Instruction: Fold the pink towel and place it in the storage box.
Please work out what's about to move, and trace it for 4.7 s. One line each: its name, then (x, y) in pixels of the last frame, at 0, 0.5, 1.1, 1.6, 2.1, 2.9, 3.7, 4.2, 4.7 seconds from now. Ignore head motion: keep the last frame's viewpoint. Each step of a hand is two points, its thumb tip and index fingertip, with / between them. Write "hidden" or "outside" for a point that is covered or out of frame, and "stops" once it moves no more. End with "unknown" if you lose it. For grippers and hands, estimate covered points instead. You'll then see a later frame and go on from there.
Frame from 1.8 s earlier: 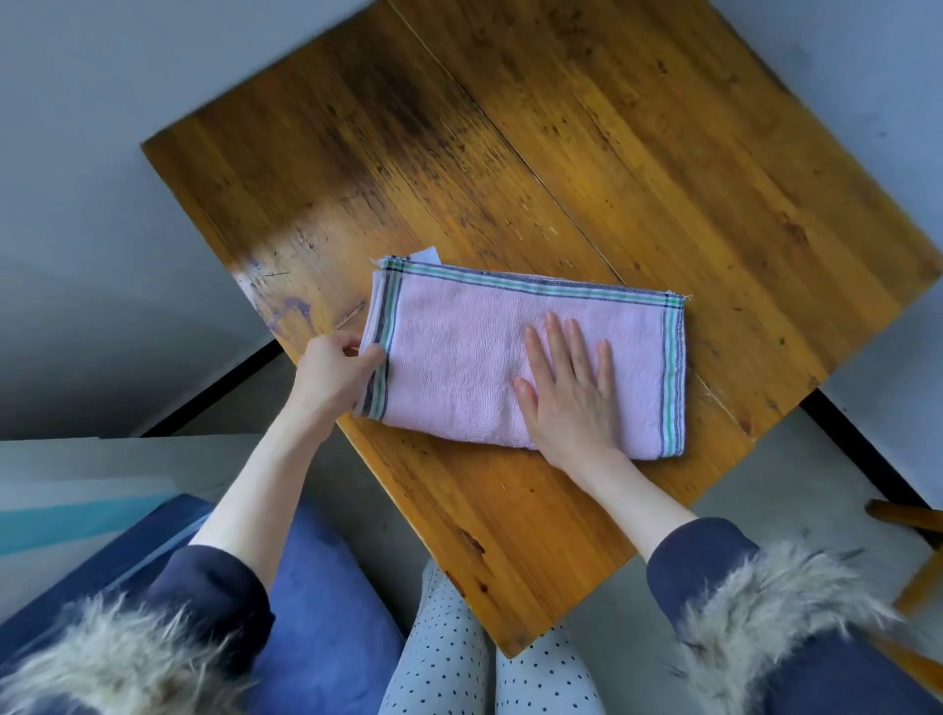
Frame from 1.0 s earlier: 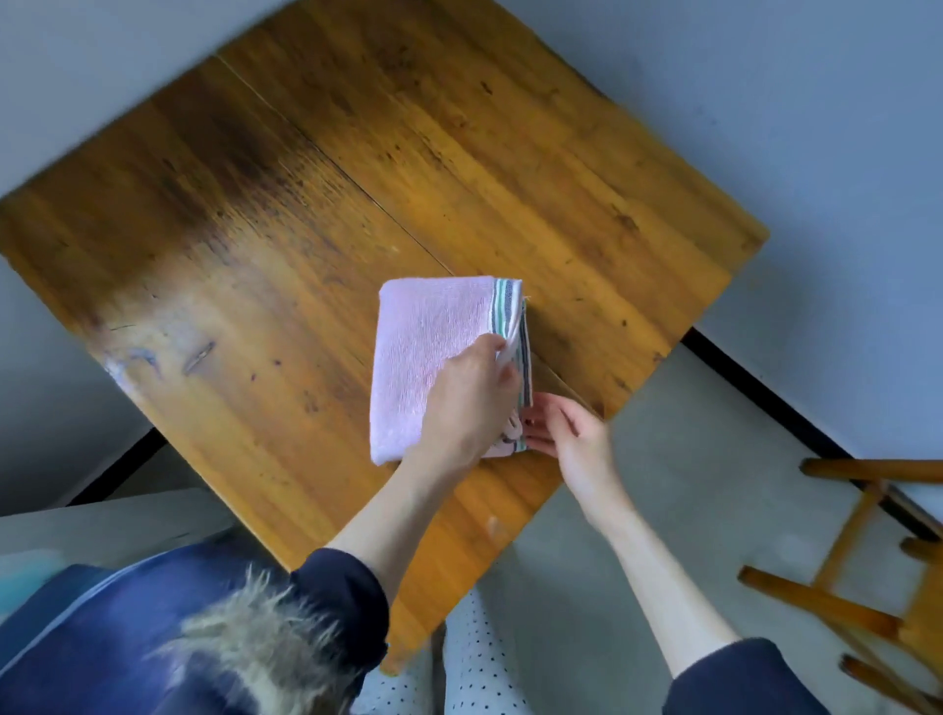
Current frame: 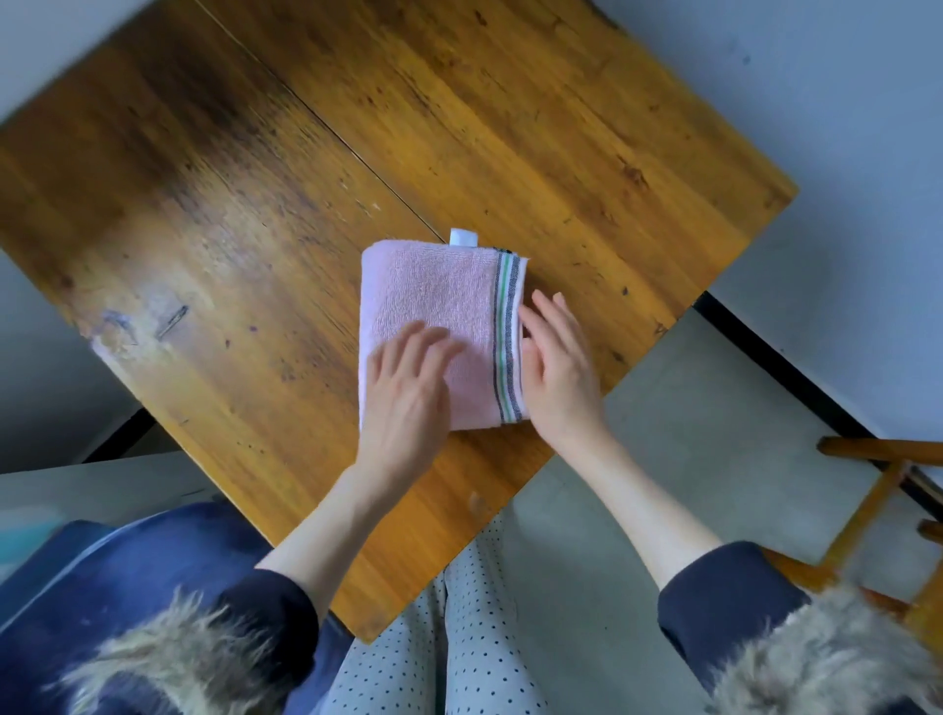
pink towel with striped border: (445, 332) (445, 332) (445, 332) (446, 339) (414, 385) outside outside outside outside
left hand: (425, 374)/(453, 339) (452, 338)/(442, 281) (395, 439)/(417, 403) (384, 333)/(364, 320) (362, 415)/(343, 391) outside outside outside outside
right hand: (532, 337)/(521, 304) (469, 309)/(471, 258) (500, 399)/(500, 374) (482, 332)/(512, 337) (453, 361)/(459, 354) outside outside outside outside

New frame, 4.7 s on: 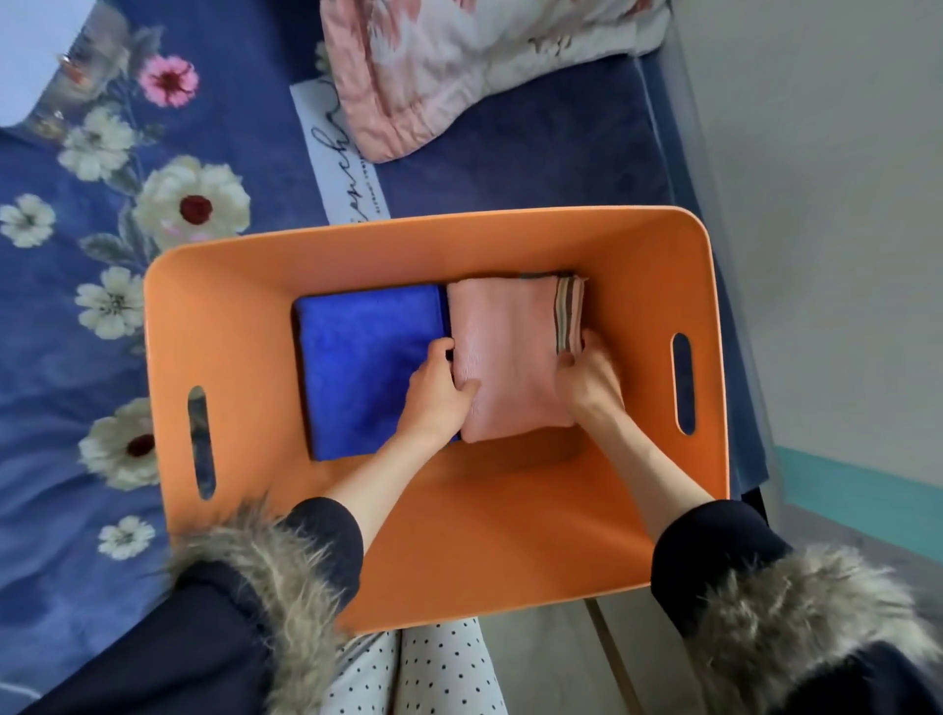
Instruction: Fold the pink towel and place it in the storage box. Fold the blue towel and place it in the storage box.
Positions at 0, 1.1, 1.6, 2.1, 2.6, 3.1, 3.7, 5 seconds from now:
left hand: (476, 377)/(454, 339) (462, 428)/(468, 343) outside outside unknown
right hand: (568, 347)/(576, 324) (574, 450)/(611, 367) outside unknown

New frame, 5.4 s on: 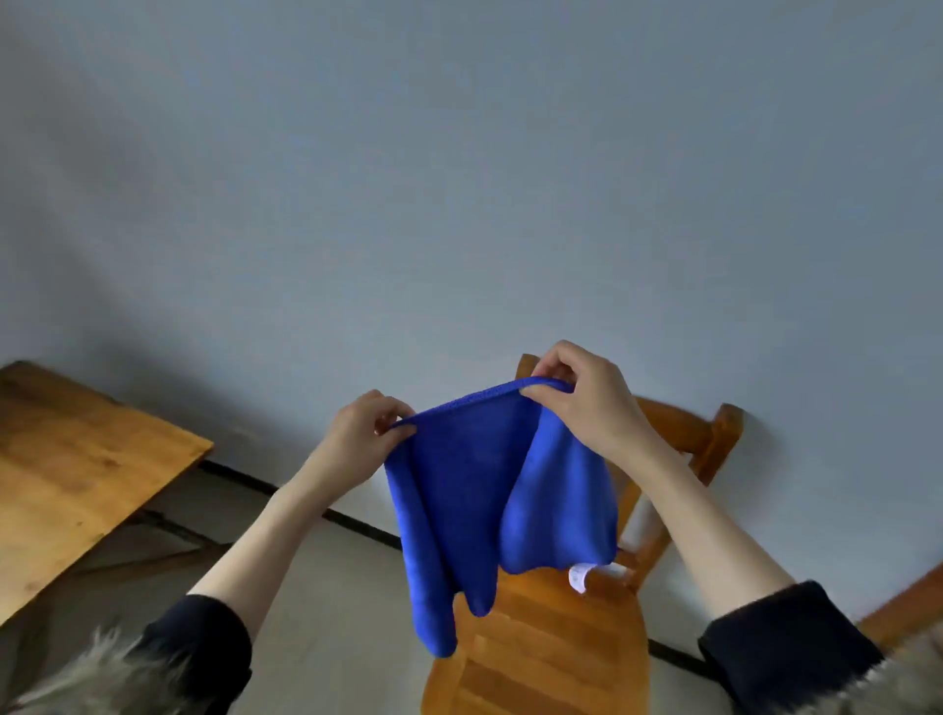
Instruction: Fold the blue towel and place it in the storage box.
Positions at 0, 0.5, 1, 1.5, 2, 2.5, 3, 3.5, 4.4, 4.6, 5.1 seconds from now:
blue towel with white tag: (494, 486) (209, 489) outside outside outside outside outside outside outside stops
left hand: (409, 427)/(416, 428) outside/(3, 472) outside outside outside outside outside outside outside outside (42, 530)/(50, 509)
right hand: (520, 387)/(533, 386) (228, 368)/(235, 366) outside outside outside outside outside outside outside outside/(7, 510) (116, 486)/(134, 468)

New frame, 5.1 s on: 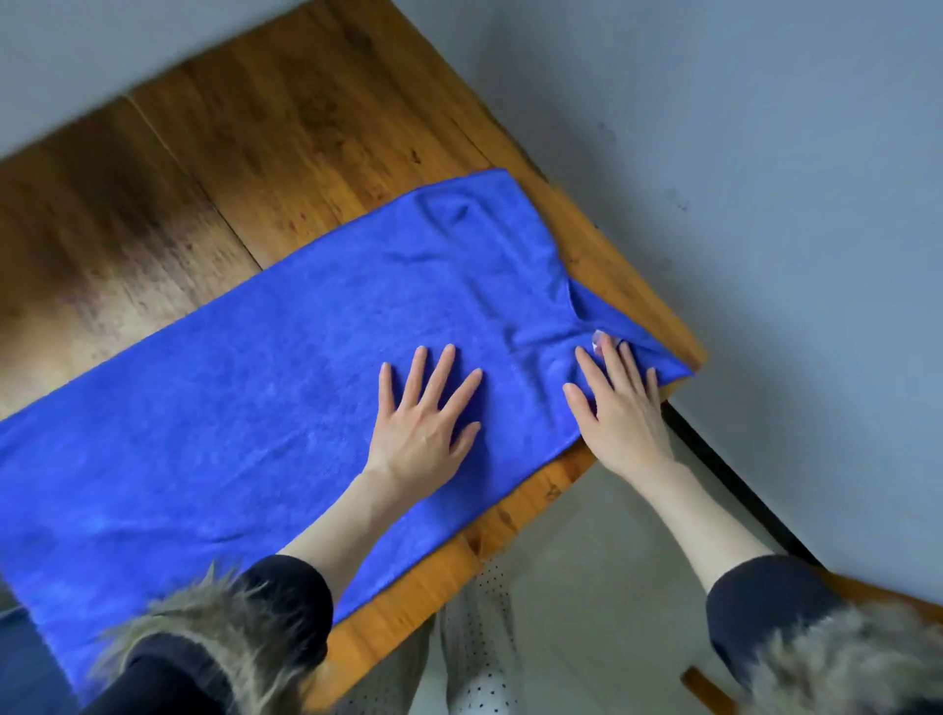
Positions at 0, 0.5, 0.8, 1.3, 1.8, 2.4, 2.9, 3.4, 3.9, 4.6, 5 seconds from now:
blue towel with white tag: (324, 413) (350, 370) (382, 358) (503, 368) (405, 422) (296, 508) (372, 446) (367, 428) (355, 444) (339, 448) (293, 470)
left hand: (467, 427)/(466, 380) (549, 335)/(611, 306) (562, 310)/(574, 314) (503, 137)/(514, 145) (304, 192)/(338, 190) outside (61, 520)/(120, 492) (64, 597)/(111, 564) (50, 609)/(79, 593) outside/(43, 567) outside/(17, 520)
right hand: (567, 388)/(579, 350) (660, 358)/(663, 343) (697, 327)/(689, 319) (840, 214)/(834, 212) (698, 336)/(693, 334) outside (257, 712)/(302, 645) (338, 609)/(345, 544) (367, 673)/(357, 595) (356, 649)/(367, 605) (403, 658)/(403, 611)

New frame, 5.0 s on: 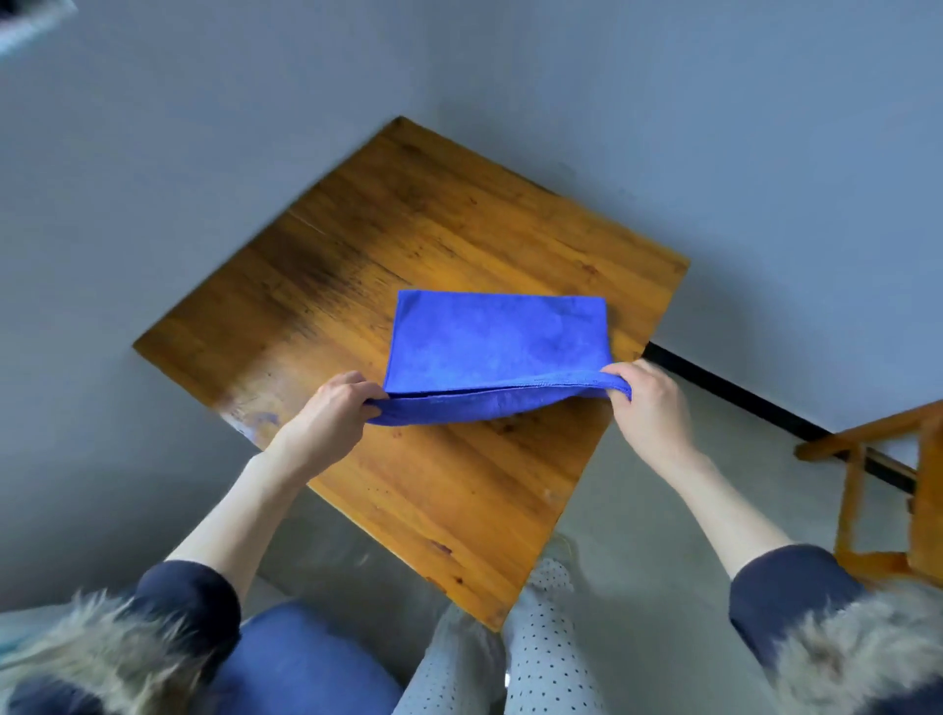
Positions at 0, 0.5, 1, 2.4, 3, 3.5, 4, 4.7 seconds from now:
blue towel with white tag: (498, 358) (508, 326) (401, 292) (282, 304) (322, 334) (365, 295) (364, 193) (456, 439)
left hand: (368, 400)/(382, 397) (263, 197)/(277, 194) (31, 82)/(63, 79) outside outside (77, 172)/(97, 170) (126, 198)/(136, 189) (326, 512)/(330, 513)
right hand: (617, 388)/(606, 372) (656, 215)/(674, 195) (616, 87)/(625, 68) (536, 153)/(539, 173) (593, 116)/(585, 105) (548, 90)/(551, 73) (594, 95)/(578, 68) (597, 419)/(584, 411)

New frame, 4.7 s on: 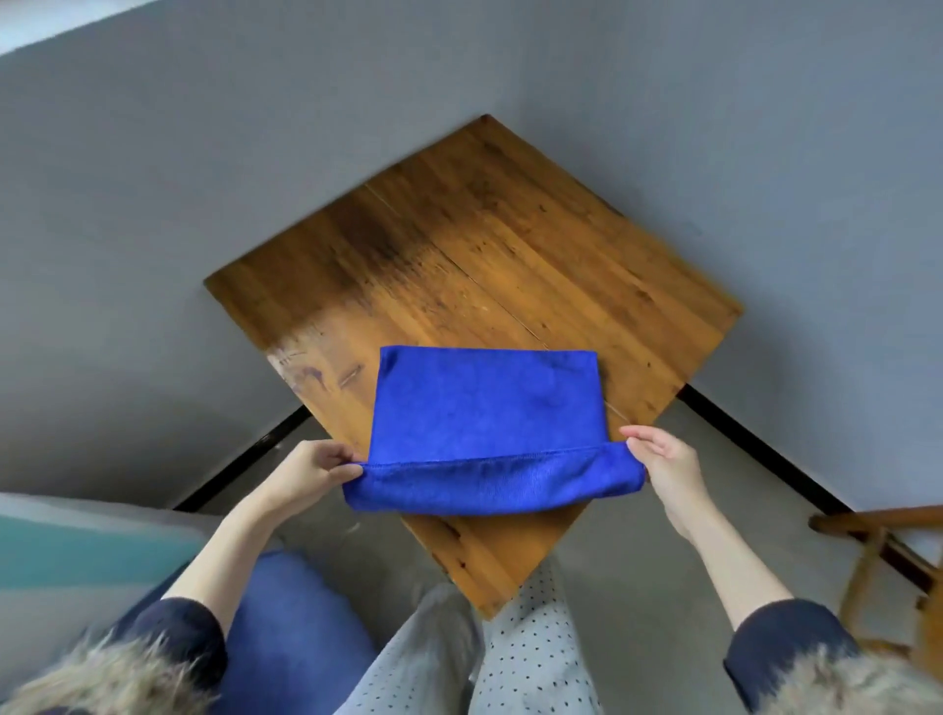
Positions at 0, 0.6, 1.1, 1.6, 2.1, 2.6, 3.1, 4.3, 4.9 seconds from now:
blue towel with white tag: (491, 432) (494, 392) (490, 403) (490, 407) (490, 407) (490, 407) (461, 415) (505, 409) (510, 413)
left hand: (356, 472)/(361, 474) (371, 340)/(380, 341) (380, 347)/(382, 344) (458, 380)/(453, 357) (439, 414)/(434, 386) (380, 442)/(343, 420) (337, 442)/(343, 478) (526, 471)/(532, 433) (504, 467)/(522, 426)
right hand: (629, 443)/(617, 432) (619, 350)/(604, 336) (600, 351)/(587, 342) (520, 388)/(523, 361) (548, 418)/(556, 390) (513, 447)/(522, 418) (452, 475)/(463, 443) (569, 407)/(556, 416) (556, 392)/(559, 396)

